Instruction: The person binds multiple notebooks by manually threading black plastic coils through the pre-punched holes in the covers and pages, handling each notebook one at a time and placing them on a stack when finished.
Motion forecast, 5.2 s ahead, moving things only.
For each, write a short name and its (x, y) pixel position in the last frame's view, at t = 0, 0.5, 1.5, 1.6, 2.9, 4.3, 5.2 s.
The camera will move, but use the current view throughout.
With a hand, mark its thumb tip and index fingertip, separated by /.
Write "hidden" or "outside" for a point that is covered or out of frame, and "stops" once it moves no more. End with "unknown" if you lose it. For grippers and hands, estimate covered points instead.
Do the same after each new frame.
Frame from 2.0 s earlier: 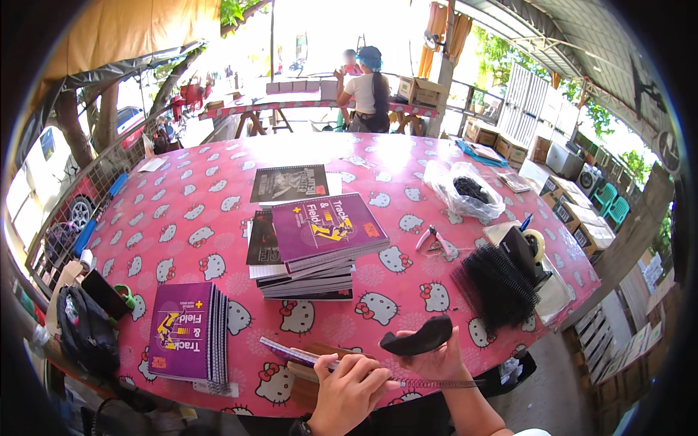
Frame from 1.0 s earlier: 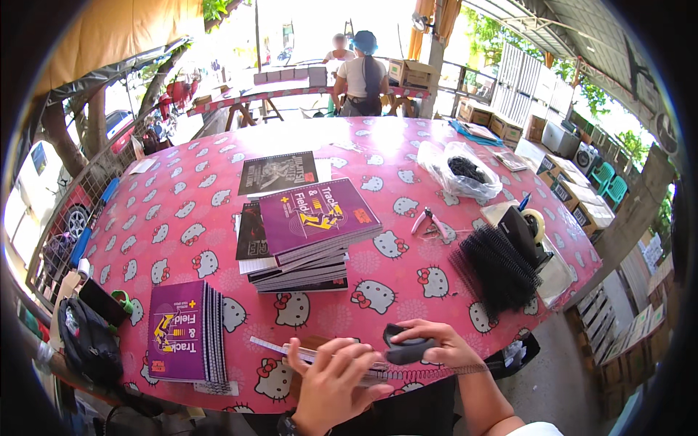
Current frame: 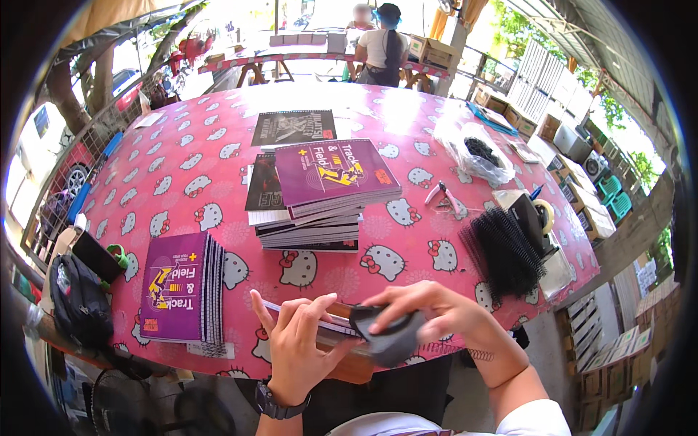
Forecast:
black curved rubber pad: (388, 334) (360, 311) (337, 281) (342, 284) (364, 275) stops
purple Track & Field notebook: (333, 326) (330, 323) (341, 324) (342, 323) (369, 351) (173, 283) (172, 285)
purple Track & Field notebook: (335, 172) (335, 172) (335, 172) (335, 172) (335, 172) (335, 172) (321, 342)
black plastic spiral coil: (425, 347) (399, 344) (362, 327) (362, 325) hidden (205, 288) (205, 285)
left hand: (355, 335)/(330, 295) (283, 307)/(262, 280) (280, 300)/(270, 275) (281, 300)/(271, 275) (376, 348)/(363, 336) (201, 318)/(195, 311) (207, 293)/(192, 274)
right hand: (413, 327)/(385, 312) (379, 320)/(358, 302) (348, 292)/(328, 279) (354, 292)/(330, 280) (374, 362)/(381, 338) (349, 202)/(343, 186) (362, 380)/(346, 375)

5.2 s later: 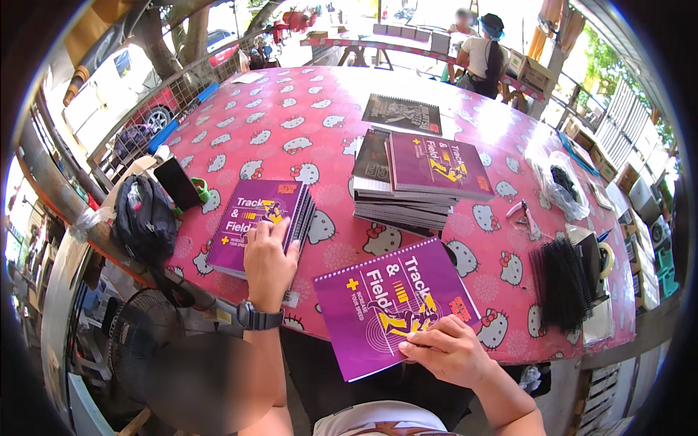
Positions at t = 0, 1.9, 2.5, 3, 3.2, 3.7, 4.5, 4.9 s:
purple Track & Field notebook: (395, 307) (442, 328) (400, 302) (375, 295) (376, 296) (402, 288) (397, 287) (395, 285)
black plastic spiral coil: hidden hidden hidden hidden (525, 272) (533, 268) (476, 326) (468, 329)
left hand: (291, 239)/(282, 219) (365, 310)/(369, 288) (339, 294)/(334, 273) (325, 253)/(326, 241) (321, 255)/(329, 247) (444, 338)/(422, 285) (446, 323)/(450, 293) (438, 337)/(452, 317)
right hand: (413, 357)/(403, 347) (476, 335)/(481, 319) (441, 337)/(449, 305) (532, 287)/(543, 278) (519, 285)/(528, 279) (518, 280)/(528, 279) (469, 334)/(466, 320) (465, 331)/(460, 302)

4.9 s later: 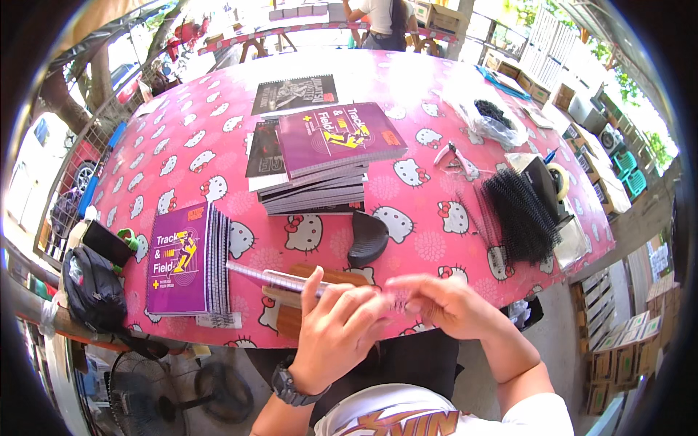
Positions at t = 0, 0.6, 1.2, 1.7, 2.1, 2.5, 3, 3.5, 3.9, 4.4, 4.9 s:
black curved rubber pad: (366, 239) (370, 247) (380, 276) (406, 304) (398, 286) (377, 270) (348, 284) (327, 274) (329, 249) (319, 256) (289, 267)
purple Track & Field notebook: (305, 287) (311, 289) (303, 291) (311, 295) (311, 292) (309, 291) (309, 290) (310, 289) (324, 288) stops
black plastic spiral coil: (412, 305) (420, 317) (419, 308) (446, 334) (416, 315) (405, 304) (398, 311) (383, 303) (365, 296) (351, 294) (337, 301)
left hand: (384, 321)/(389, 299) (391, 316)/(383, 307) (379, 312)/(371, 303) (347, 308)/(329, 297) (354, 306)/(332, 294) (330, 300)/(310, 282) (330, 303)/(299, 269) (255, 280)/(199, 262) (265, 277)/(251, 255) (269, 275)/(257, 250) (279, 278)/(263, 250)
right hand: (410, 308)/(393, 279) (374, 272)/(366, 236) (405, 281)/(369, 265) (456, 308)/(387, 302) (438, 295)/(390, 284) (374, 283)/(370, 255) (390, 296)/(338, 281) (353, 284)/(318, 273) (326, 264)/(317, 251) (321, 266)/(305, 256) (327, 263)/(292, 257)

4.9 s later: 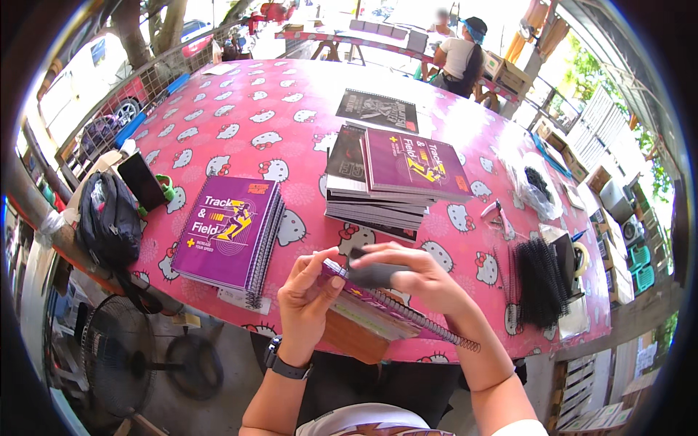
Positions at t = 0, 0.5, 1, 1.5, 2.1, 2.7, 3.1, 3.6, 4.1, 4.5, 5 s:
black curved rubber pad: (376, 271) (396, 266) stops
purple Track & Field notebook: (376, 300) (425, 310) (422, 313) (411, 318) (227, 236) (231, 232) stops
purple Track & Field notebook: (416, 165) (416, 165) (416, 165) (416, 165) (416, 165) (422, 165) (443, 174) (415, 259) (424, 279) (348, 292) (355, 296)
black plastic spiral coil: (412, 313) (431, 315) (412, 308) (321, 269) (260, 239) (264, 241) stops
left hand: (341, 279)/(334, 247) (408, 308)/(413, 286) (411, 315)/(410, 297) (411, 314)/(411, 295) (271, 178)/(266, 177) (291, 201)/(286, 180) (330, 215)/(331, 178) (338, 237)/(340, 221) (346, 270)/(344, 247) (303, 279)/(298, 253) (305, 257)/(312, 252)
right hand: (413, 277)/(369, 263) (430, 327)/(441, 290) (426, 324)/(438, 299) (405, 335)/(424, 299) (458, 289)/(464, 269) (471, 182)/(473, 184) (487, 193)/(485, 189) (453, 309)/(464, 300) (446, 326)/(456, 316) (400, 350)/(443, 292) (406, 331)/(417, 308)

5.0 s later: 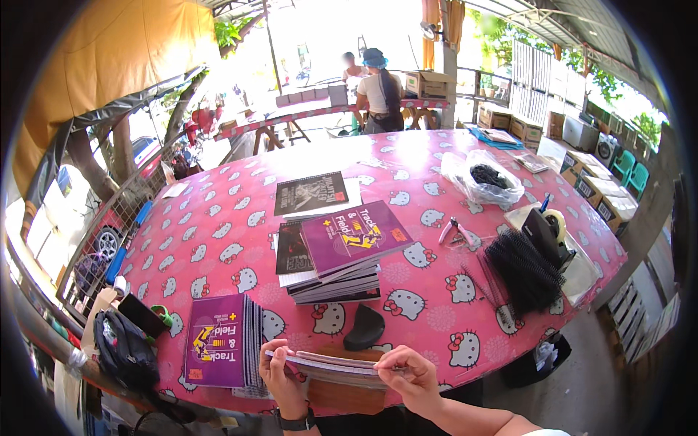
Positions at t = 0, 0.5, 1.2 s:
left hand: (278, 348)/(284, 342) (279, 354)/(282, 359) (275, 350)/(283, 340)
right hand: (380, 381)/(383, 359) (485, 308)/(493, 298) (499, 309)/(501, 277)

